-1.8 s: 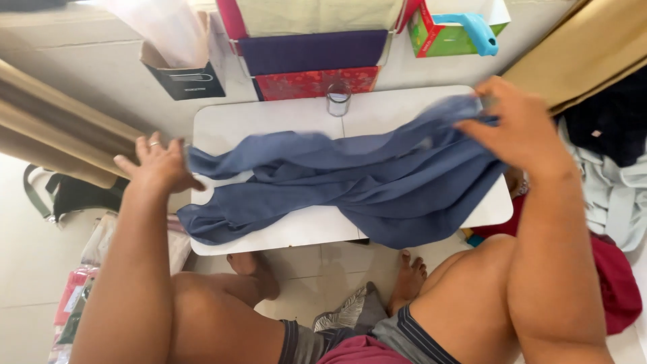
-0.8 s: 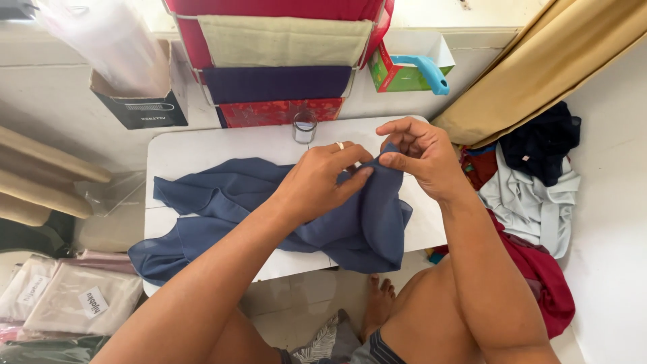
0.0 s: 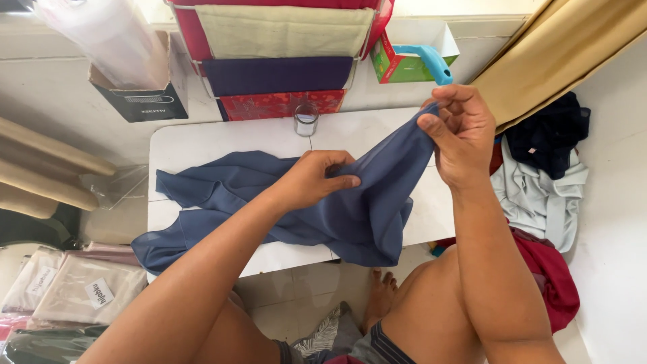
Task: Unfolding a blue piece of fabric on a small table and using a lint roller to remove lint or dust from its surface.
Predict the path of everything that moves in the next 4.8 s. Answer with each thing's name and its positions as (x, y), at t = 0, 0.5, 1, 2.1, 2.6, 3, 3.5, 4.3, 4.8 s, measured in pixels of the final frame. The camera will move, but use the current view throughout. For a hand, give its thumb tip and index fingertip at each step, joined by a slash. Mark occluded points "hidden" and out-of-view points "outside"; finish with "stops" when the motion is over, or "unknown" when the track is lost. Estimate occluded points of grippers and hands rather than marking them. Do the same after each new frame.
blue fabric: (329, 209) (339, 203) (343, 193) (340, 189) (341, 193) (338, 193) (313, 220) (343, 194) (334, 192)
left hand: (355, 182)/(355, 173) (358, 180)/(346, 176) (332, 176)/(308, 169) (244, 141)/(230, 153) (250, 169)/(237, 171) (249, 150)/(238, 161) (328, 182)/(312, 185) (274, 172)/(276, 168) (268, 167)/(271, 152)
right hand: (421, 116)/(437, 93) (438, 108)/(460, 88) (477, 89)/(513, 61) (524, 62)/(543, 64) (521, 70)/(533, 68) (497, 77)/(523, 56) (335, 189)/(345, 188) (449, 119)/(460, 121) (445, 116)/(457, 117)

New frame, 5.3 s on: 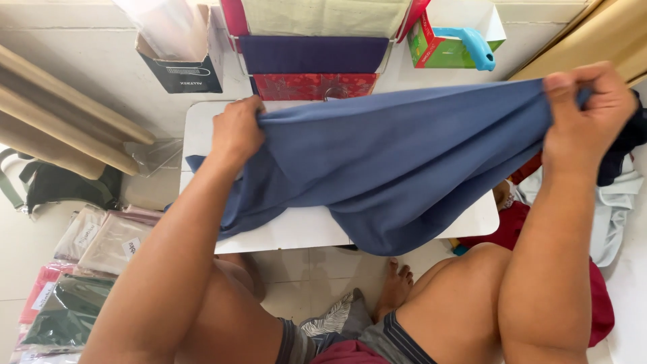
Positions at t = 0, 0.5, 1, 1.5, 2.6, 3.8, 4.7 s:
blue fabric: (374, 162) (358, 181) (321, 195) (313, 193) (344, 191) (351, 191) (342, 185)
left hand: (250, 133)/(259, 119) (257, 152)/(266, 136) (308, 156)/(307, 152) (298, 144)/(292, 159) (334, 177)/(320, 148) (319, 172)/(324, 155) (270, 161)/(280, 153)
right hand: (550, 74)/(568, 83) (491, 112)/(515, 105) (324, 186)/(337, 167) (327, 175)/(324, 175) (352, 140)/(359, 143) (363, 135)/(370, 142) (401, 133)/(406, 137)

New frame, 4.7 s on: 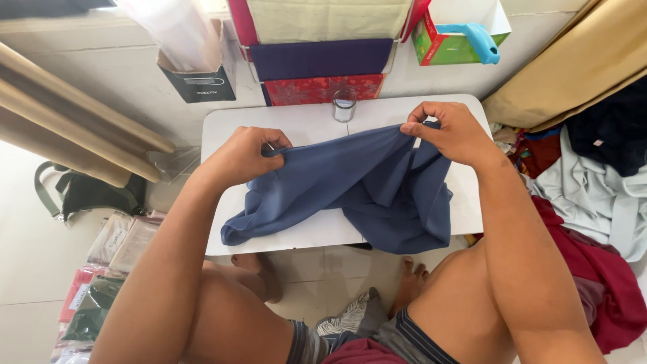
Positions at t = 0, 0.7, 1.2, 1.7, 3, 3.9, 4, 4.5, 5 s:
blue fabric: (349, 182) (337, 171) (335, 189) (344, 193) (346, 194) (362, 198) (365, 194) (353, 175) (353, 200)
left hand: (277, 162)/(287, 153) (265, 116)/(267, 109) (325, 152)/(314, 152) (346, 153)/(339, 144) (344, 155)/(334, 149) (381, 175)/(372, 166) (378, 166)/(370, 159) (80, 101)/(78, 86) (136, 169)/(132, 167)
right hand: (406, 128)/(412, 132) (417, 130)/(421, 132) (344, 175)/(344, 125) (343, 160)/(347, 160) (336, 167)/(347, 122) (385, 154)/(381, 153) (392, 139)/(387, 137) (643, 83)/(627, 76) (603, 114)/(591, 111)

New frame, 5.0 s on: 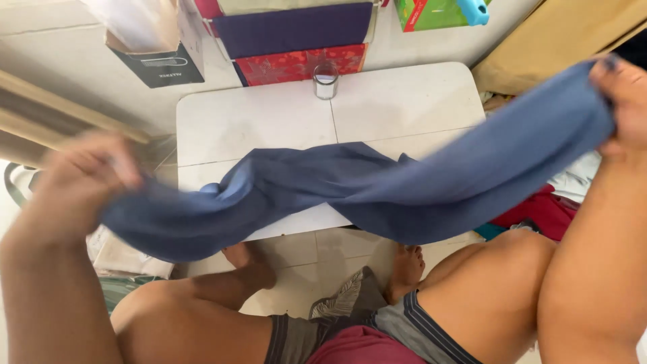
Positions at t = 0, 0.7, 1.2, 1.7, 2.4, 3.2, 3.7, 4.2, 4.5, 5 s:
blue fabric: (344, 184) (336, 195) (329, 203) (327, 199) (322, 201) (312, 203) (322, 202) (327, 205) (330, 206) (333, 205)
left hand: (116, 163)/(111, 162) (243, 131)/(237, 136) (317, 139)/(312, 137) (325, 138)/(322, 143) (329, 140)/(324, 144) (321, 132)/(321, 133) (330, 146)/(331, 147) (356, 161)/(343, 150) (344, 156)/(319, 131) (333, 166)/(326, 131)
right hand: (604, 80)/(592, 77) (440, 102)/(446, 89) (343, 146)/(344, 144) (335, 143)/(337, 145) (329, 150)/(332, 143) (315, 156)/(321, 131) (332, 142)/(334, 126) (337, 149)/(338, 135) (337, 149)/(332, 139) (341, 153)/(341, 149)

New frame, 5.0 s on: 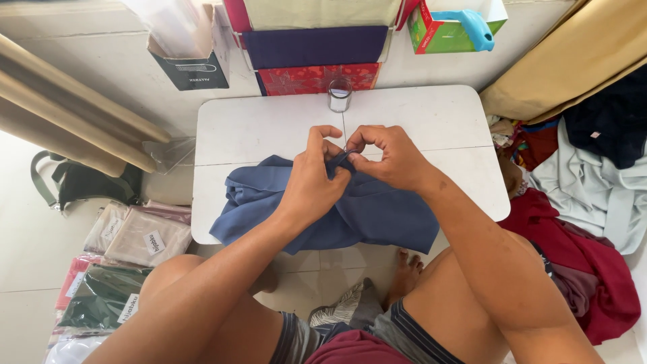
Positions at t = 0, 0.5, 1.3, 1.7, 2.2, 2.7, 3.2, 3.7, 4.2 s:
blue fabric: (339, 208) (333, 210) (338, 208) (326, 207) (311, 209) (306, 209) (269, 208) (266, 181) (296, 214)
left hand: (340, 170)/(336, 136) (343, 166)/(342, 171) (318, 170)/(313, 165) (268, 180)/(267, 183) (239, 254)/(248, 240) (223, 242)/(238, 228) (82, 162)/(85, 156) (27, 110)/(45, 109) (76, 96)/(82, 92)
right hand: (349, 158)/(349, 155) (345, 158)/(344, 157) (336, 164)/(328, 153) (334, 183)/(325, 178) (342, 249)/(332, 241) (326, 249)/(322, 238) (346, 195)/(359, 200) (457, 214)/(469, 197) (473, 175)/(474, 158)

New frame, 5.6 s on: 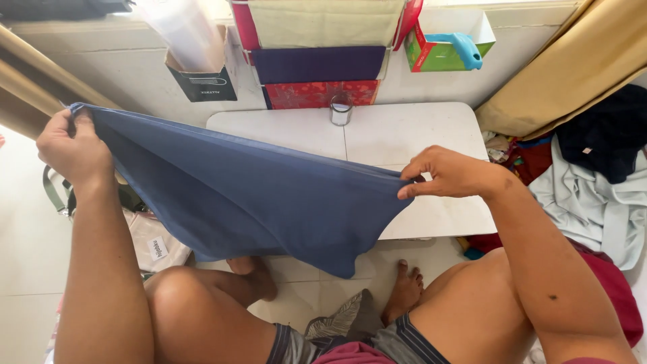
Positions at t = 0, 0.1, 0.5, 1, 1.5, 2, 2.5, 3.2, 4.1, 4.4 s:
blue fabric: (263, 192) (258, 195) (261, 195) (269, 196) (276, 192) (315, 198) (339, 205) (331, 164) (347, 200) (335, 179)
left hand: (79, 114)/(85, 108) (82, 118)/(88, 112) (88, 123)/(90, 117) (92, 123)/(96, 120) (97, 122)/(103, 119) (152, 156)/(164, 155) (176, 143)/(182, 137) (182, 107)/(184, 103) (159, 190)/(164, 195) (169, 133)/(172, 130)
right hand: (403, 201)/(409, 197) (402, 205)/(406, 202) (405, 196)/(407, 187) (423, 183)/(420, 177) (426, 164)/(431, 151) (484, 164)/(469, 115) (521, 151)/(520, 132) (517, 97)/(523, 85) (566, 168)/(561, 156) (517, 111)/(521, 100)

